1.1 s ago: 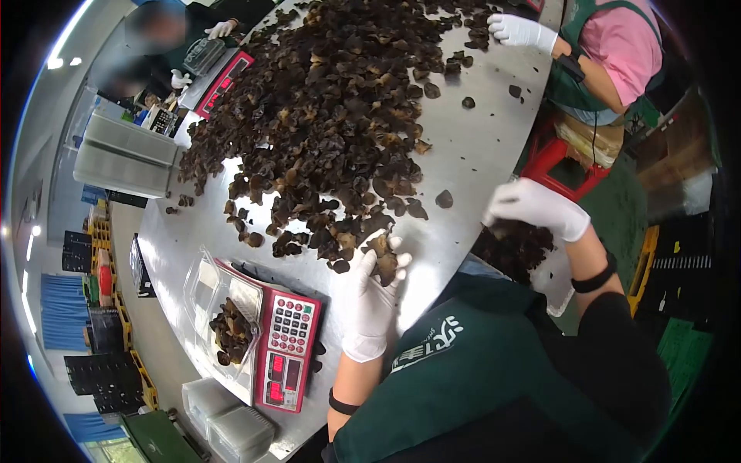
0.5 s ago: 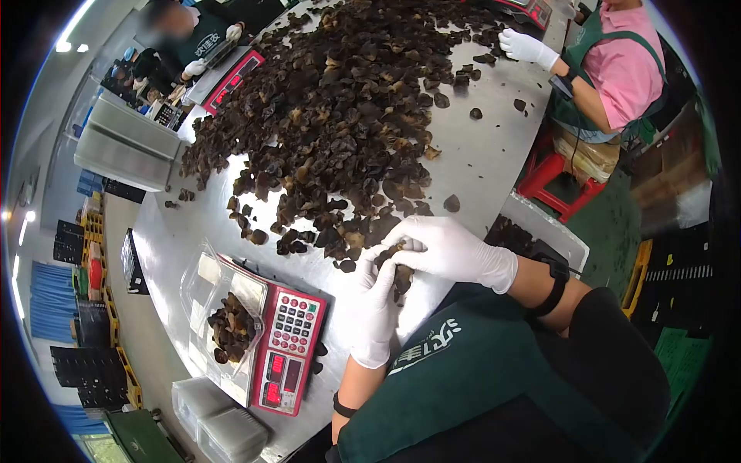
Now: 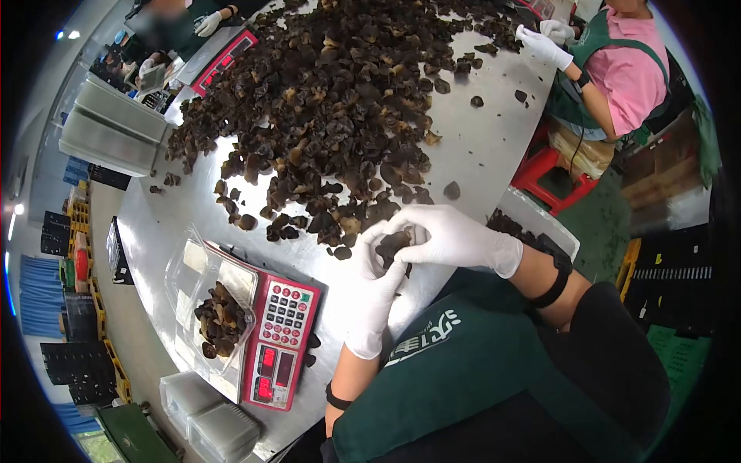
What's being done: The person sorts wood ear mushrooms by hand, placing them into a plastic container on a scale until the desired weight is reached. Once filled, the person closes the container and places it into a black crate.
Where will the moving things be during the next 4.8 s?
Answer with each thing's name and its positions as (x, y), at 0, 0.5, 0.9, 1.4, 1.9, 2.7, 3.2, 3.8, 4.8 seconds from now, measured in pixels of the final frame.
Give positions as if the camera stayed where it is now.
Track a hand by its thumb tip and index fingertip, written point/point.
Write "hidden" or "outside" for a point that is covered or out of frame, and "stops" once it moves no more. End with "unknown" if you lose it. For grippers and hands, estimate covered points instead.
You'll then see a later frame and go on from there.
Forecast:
small bunch of brown wood ear mushrooms: (390, 250) (397, 257) (371, 254) (378, 270) (393, 265) (405, 282) (200, 334) hidden hidden
dark wood ear mushroom piece: (397, 241) (437, 192) hidden hidden hidden hidden hidden hidden hidden
left hand: (405, 256)/(386, 224) (400, 267)/(374, 219) (357, 267)/(365, 225) (368, 272)/(360, 242) (378, 261)/(377, 250) (395, 277)/(400, 265) (210, 330)/(179, 323) (349, 303)/(349, 288) (356, 300)/(356, 282)
right hand: (401, 248)/(402, 238) (437, 171)/(427, 185) (497, 194)/(501, 205) (384, 262)/(379, 256) (402, 260)/(403, 249) (417, 276)/(419, 269) (439, 195)/(440, 190) (297, 194)/(271, 165) (310, 102)/(298, 106)

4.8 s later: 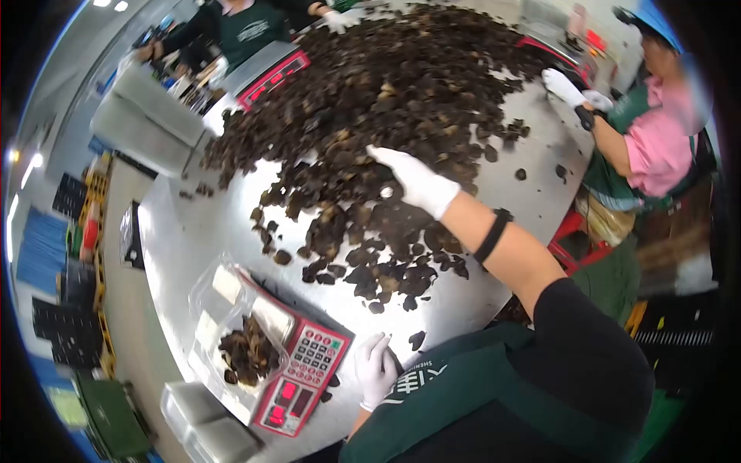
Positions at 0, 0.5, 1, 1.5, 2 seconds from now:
large handful of dark wood ear mushrooms: (380, 181) (364, 223) (352, 281) (370, 283) (394, 278)
small wood ear mushroom piece: hidden hidden hidden (337, 302) (354, 317)
left hand: (382, 351)/(386, 337) (366, 363)/(366, 352) (331, 334)/(302, 319) (352, 306)/(313, 285) (346, 314)/(336, 283)
right hand: (370, 159)/(356, 159) (363, 186)/(343, 201) (344, 254)/(327, 271) (373, 257)/(353, 270) (391, 243)/(371, 256)

